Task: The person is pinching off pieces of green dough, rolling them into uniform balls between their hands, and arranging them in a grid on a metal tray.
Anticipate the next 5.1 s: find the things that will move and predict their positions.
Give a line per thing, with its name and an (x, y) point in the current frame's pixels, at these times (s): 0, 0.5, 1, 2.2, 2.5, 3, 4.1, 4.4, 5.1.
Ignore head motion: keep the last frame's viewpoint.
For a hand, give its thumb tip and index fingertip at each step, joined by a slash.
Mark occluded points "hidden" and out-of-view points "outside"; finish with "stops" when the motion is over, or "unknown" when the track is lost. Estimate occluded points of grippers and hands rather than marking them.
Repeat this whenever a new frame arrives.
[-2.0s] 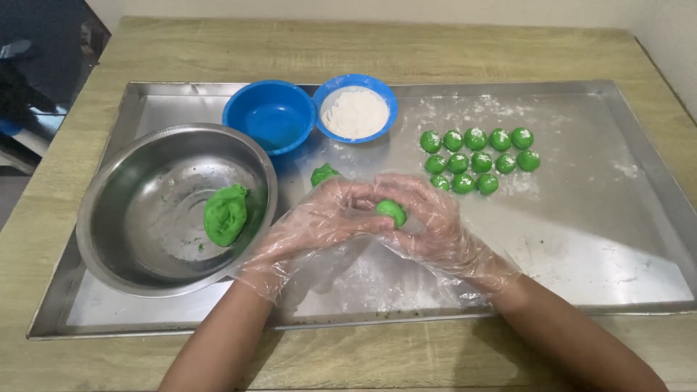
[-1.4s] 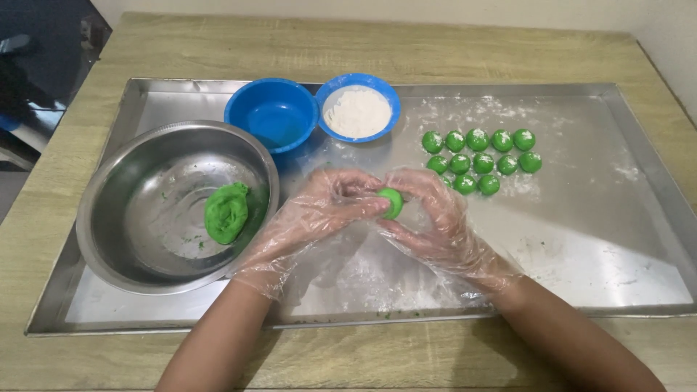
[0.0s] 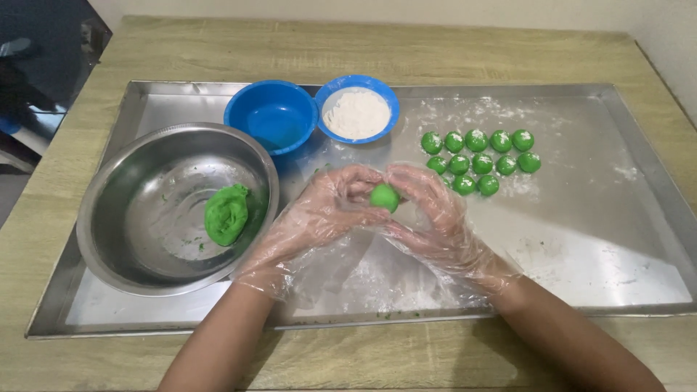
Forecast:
small green dough ball: (383, 198) (388, 203) (386, 201) (383, 190) (379, 190) (385, 196) (378, 244) (371, 238) (372, 240)
left hand: (394, 216)/(387, 182) (400, 219)/(397, 193) (399, 215)/(397, 186) (382, 192)/(377, 162) (363, 161)/(381, 160) (373, 175)/(385, 163) (367, 224)/(380, 229) (349, 193)/(356, 199) (343, 195)/(339, 205)
right hand: (374, 216)/(387, 174) (370, 213)/(383, 180) (373, 212)/(382, 181) (380, 207)/(391, 177) (388, 200)/(390, 180) (374, 198)/(382, 182) (412, 183)/(405, 182) (392, 212)/(373, 198) (383, 264)/(358, 216)

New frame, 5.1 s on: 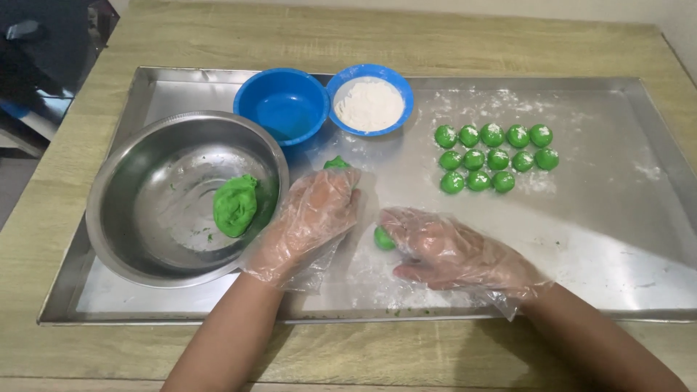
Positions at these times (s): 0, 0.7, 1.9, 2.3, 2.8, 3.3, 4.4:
small green dough ball: (384, 237) (398, 234) (393, 186) (384, 220) (393, 196) (375, 230) (400, 222)
left hand: (355, 190)/(350, 200) (351, 186)/(345, 195) (353, 186)/(341, 196) (352, 181)/(346, 195) (346, 180)/(345, 189) (358, 193)/(351, 201) (385, 221)/(411, 211)
right hand: (394, 262)/(371, 213) (424, 255)/(395, 225) (388, 213)/(384, 167) (401, 236)/(373, 209) (397, 232)/(389, 182) (421, 212)/(399, 198) (439, 197)/(417, 198)

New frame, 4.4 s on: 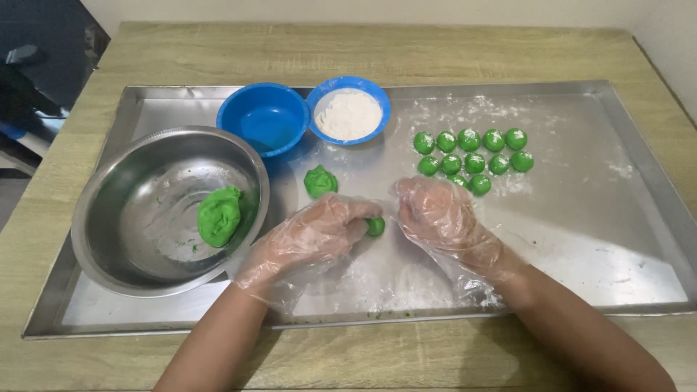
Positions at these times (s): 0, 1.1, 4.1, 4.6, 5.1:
small green dough ball: (374, 225) (378, 223) (383, 239) (367, 221) (366, 245)
left hand: (358, 225)/(385, 215) (376, 247)/(365, 248) (347, 226)/(358, 230) (361, 239)/(367, 216) (363, 257)/(386, 234)
right hand: (416, 200)/(395, 203) (429, 199)/(409, 193) (434, 191)/(414, 190) (432, 189)/(415, 185) (427, 198)/(397, 201)

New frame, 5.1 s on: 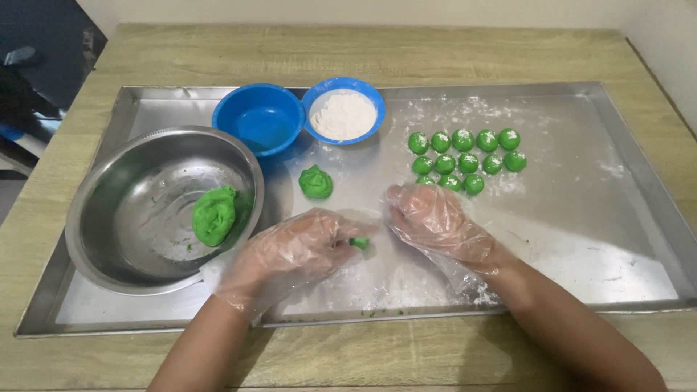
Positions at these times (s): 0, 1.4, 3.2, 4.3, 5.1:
small green dough ball: (359, 242) (369, 253) (517, 179) (499, 189) (494, 186)
left hand: (356, 254)/(379, 232) (330, 234)/(337, 227) (351, 206)/(351, 198) (344, 203)/(344, 181) (328, 224)/(320, 180)
right hand: (422, 196)/(391, 199) (364, 265)/(363, 246) (504, 194)/(498, 169) (504, 206)/(489, 173) (423, 187)/(422, 173)

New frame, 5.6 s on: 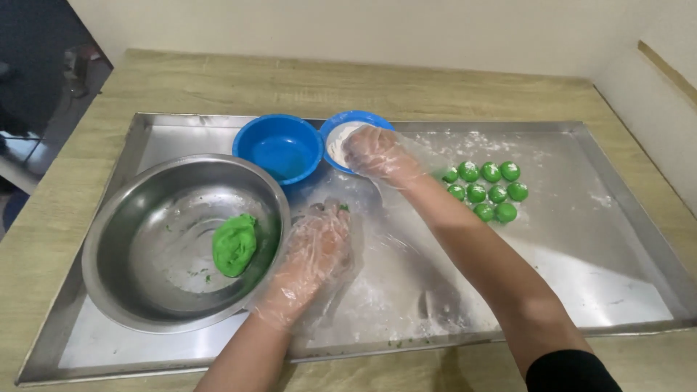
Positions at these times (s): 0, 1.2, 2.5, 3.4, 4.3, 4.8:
small rough lump of green dough: (341, 210) (341, 210) hidden hidden (373, 227) (396, 250)
left hand: (343, 226)/(344, 215) (366, 258)/(367, 244) (374, 252)/(360, 266) (375, 241)/(378, 255) (376, 224)/(381, 212) (393, 217)/(393, 208)
right hand: (349, 151)/(356, 141) (480, 192)/(476, 193) (480, 181)/(477, 181) (374, 145)/(390, 141) (393, 187)/(386, 171) (389, 262)/(386, 230)

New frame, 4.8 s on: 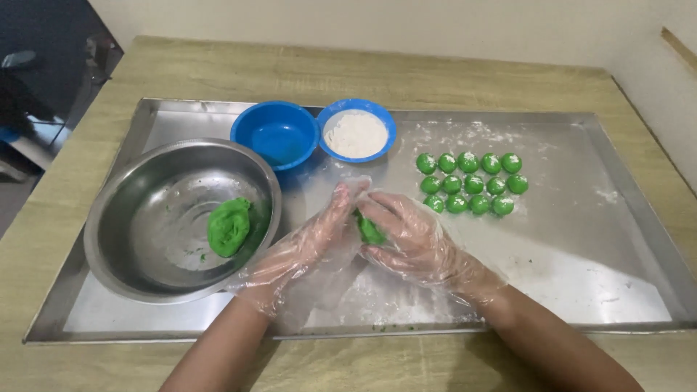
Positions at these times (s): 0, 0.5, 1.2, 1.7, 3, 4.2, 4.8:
small rough lump of green dough: (369, 228) (375, 232) (386, 213) (385, 221) (395, 220) (404, 216) (401, 225)
left hand: (359, 193)/(369, 186) (333, 227)/(361, 207) (366, 219)/(361, 208) (381, 217)/(375, 229) (357, 194)/(353, 218) (345, 203)/(334, 222) (340, 205)/(335, 219)
right hand: (361, 240)/(356, 208) (379, 241)/(368, 215) (388, 225)/(371, 219) (376, 227)/(373, 193) (373, 223)/(373, 197) (381, 214)/(383, 202) (379, 219)/(396, 231)

